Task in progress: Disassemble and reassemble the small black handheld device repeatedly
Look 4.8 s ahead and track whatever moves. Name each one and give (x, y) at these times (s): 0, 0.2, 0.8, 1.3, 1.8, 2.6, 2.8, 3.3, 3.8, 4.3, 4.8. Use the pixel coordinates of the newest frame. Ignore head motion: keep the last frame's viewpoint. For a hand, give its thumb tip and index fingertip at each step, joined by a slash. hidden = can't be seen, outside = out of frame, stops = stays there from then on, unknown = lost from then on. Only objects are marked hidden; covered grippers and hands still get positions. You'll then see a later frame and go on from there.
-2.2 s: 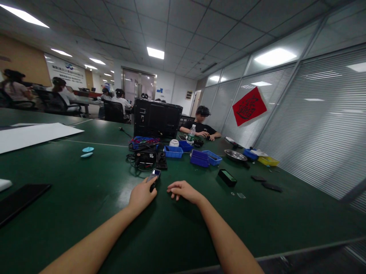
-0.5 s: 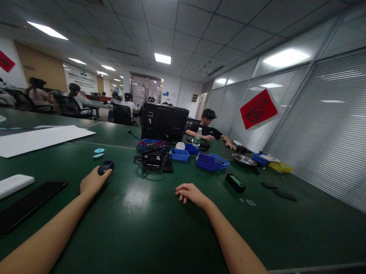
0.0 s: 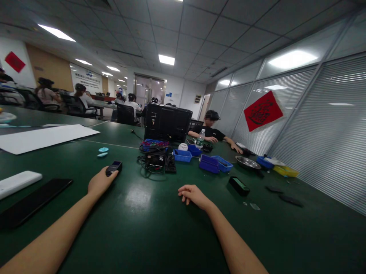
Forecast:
black device casing: (114, 169) (120, 171) (141, 178) (162, 181) (173, 185) (184, 184) (195, 182) (203, 181) (204, 182) (210, 178) (187, 182)
left hand: (117, 170)/(109, 168) (124, 173)/(116, 169) (143, 181)/(138, 176) (164, 186)/(160, 179) (174, 191)/(171, 183) (171, 196)/(175, 194) (170, 196)/(174, 193) (170, 197)/(174, 194) (170, 197)/(174, 195) (170, 197)/(174, 195) (169, 195)/(169, 179)
right hand: (182, 194)/(179, 192) (182, 194)/(179, 192) (181, 195)/(178, 193) (181, 195)/(178, 193) (187, 186)/(184, 183) (185, 188)/(189, 184) (194, 186)/(200, 181) (201, 184)/(210, 178) (203, 185)/(209, 183) (211, 176)/(216, 174) (195, 178)/(193, 181)

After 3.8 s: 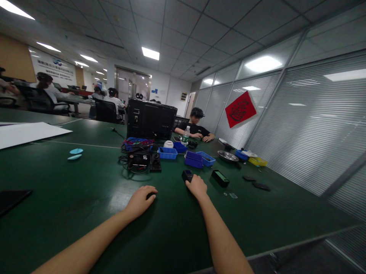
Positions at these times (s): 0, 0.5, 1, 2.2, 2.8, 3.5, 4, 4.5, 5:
black device casing: (188, 177) (194, 173) (172, 179) (165, 195) stops
green circuit board with screen: hidden (191, 180) (191, 180) (191, 178) (191, 181) (187, 184) (179, 176) (167, 184) (165, 188)
left hand: (154, 196)/(158, 193) (154, 196)/(158, 193) (153, 194)/(153, 178) (155, 201)/(157, 185) stops
right hand: (187, 180)/(193, 178) (195, 171)/(200, 169) (179, 174)/(177, 178) (189, 179)/(194, 180) (195, 174)/(197, 176) (189, 188)/(189, 179) (180, 182)/(181, 174) (170, 190)/(168, 182) (167, 193)/(166, 184)

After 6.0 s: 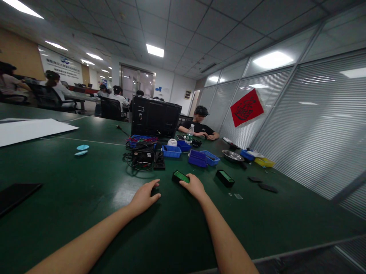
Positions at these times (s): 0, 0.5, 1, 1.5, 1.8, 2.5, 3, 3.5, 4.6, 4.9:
black device casing: (181, 180) (175, 182) (176, 181) (169, 182) (167, 186) (155, 182) (137, 178) (100, 170) (116, 175) (135, 180)
green circuit board with screen: (182, 177) (173, 184) hidden hidden hidden hidden hidden hidden hidden hidden
left hand: (159, 195)/(160, 180) (159, 195)/(161, 183) (159, 195)/(161, 186) (159, 195)/(161, 185) (160, 192)/(159, 179) (153, 189)/(150, 173) (137, 185)/(128, 169) (105, 173)/(88, 164) (115, 176)/(113, 170) (134, 183)/(131, 174)
right hand: (181, 182)/(185, 178) (176, 188)/(180, 179) (178, 187)/(181, 179) (167, 184)/(172, 181) (171, 181)/(170, 180) (166, 192)/(164, 189) (170, 189)/(167, 187) stops

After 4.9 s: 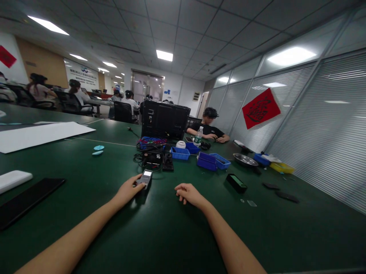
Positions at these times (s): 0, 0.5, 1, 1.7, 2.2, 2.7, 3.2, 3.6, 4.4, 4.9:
black device casing: (145, 180) (168, 185) (176, 183) (199, 181) (199, 181) (200, 180) (204, 176) (192, 174) (183, 186) (181, 191)
left hand: (144, 183)/(142, 175) (157, 206)/(165, 196) (154, 199)/(160, 192) (149, 192)/(153, 186) (149, 193)/(153, 188) (166, 192)/(169, 190) (166, 196)/(171, 192) (166, 196)/(171, 192) (166, 197)/(171, 192) (170, 195)/(170, 175)
right hand: (178, 192)/(175, 191) (166, 192)/(173, 178) (177, 191)/(183, 175) (197, 185)/(204, 176) (197, 185)/(205, 175) (198, 184)/(206, 175) (202, 179)/(210, 172) (193, 175)/(197, 170) (186, 185)/(185, 185) (202, 178)/(207, 183)

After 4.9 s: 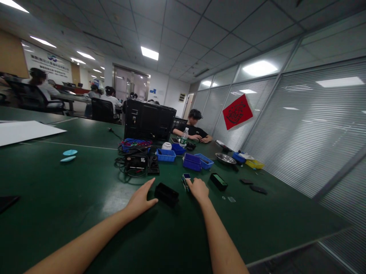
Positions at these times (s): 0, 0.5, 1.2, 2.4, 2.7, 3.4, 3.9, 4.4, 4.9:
black device casing: (166, 195) (167, 198) (167, 197) (167, 197) (167, 197) (168, 194) (179, 188) (161, 189) (160, 188)
green circuit board with screen: (187, 181) (184, 182) (178, 185) (169, 187) (170, 189) (168, 190) (179, 184) (161, 186) (160, 185)
left hand: (155, 200)/(155, 179) (157, 202)/(161, 185) (158, 202)/(161, 185) (158, 201)/(161, 186) (158, 201)/(161, 186) (156, 198)/(159, 183) (157, 196)/(159, 184) (160, 194)/(157, 180) (160, 202)/(167, 192)
right hand: (188, 179)/(192, 184) (188, 179)/(191, 179) (179, 186)/(182, 180) (174, 195)/(173, 187) (175, 196)/(174, 188) (171, 201)/(172, 188) (182, 179)/(182, 183) (166, 188)/(165, 185) (166, 191)/(165, 190)

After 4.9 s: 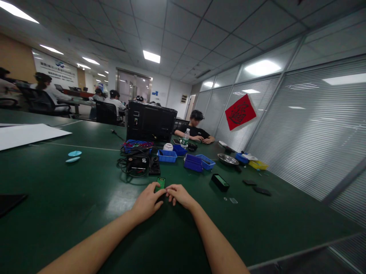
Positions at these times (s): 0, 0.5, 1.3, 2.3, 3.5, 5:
black device casing: (161, 188) (154, 190) (107, 182) (89, 175) (154, 193) (150, 191)
green circuit board with screen: (161, 185) (154, 187) (107, 180) (89, 173) (154, 191) (146, 187)
left hand: (161, 202)/(167, 192) (156, 202)/(159, 195) (109, 185)/(105, 172) (94, 176)/(81, 170) (156, 203)/(153, 187) (142, 192)/(145, 180)
right hand: (167, 191)/(165, 191) (168, 191)/(167, 190) (168, 191)/(166, 191) (168, 191)/(166, 191) (167, 193)/(165, 192) (159, 199)/(156, 198)

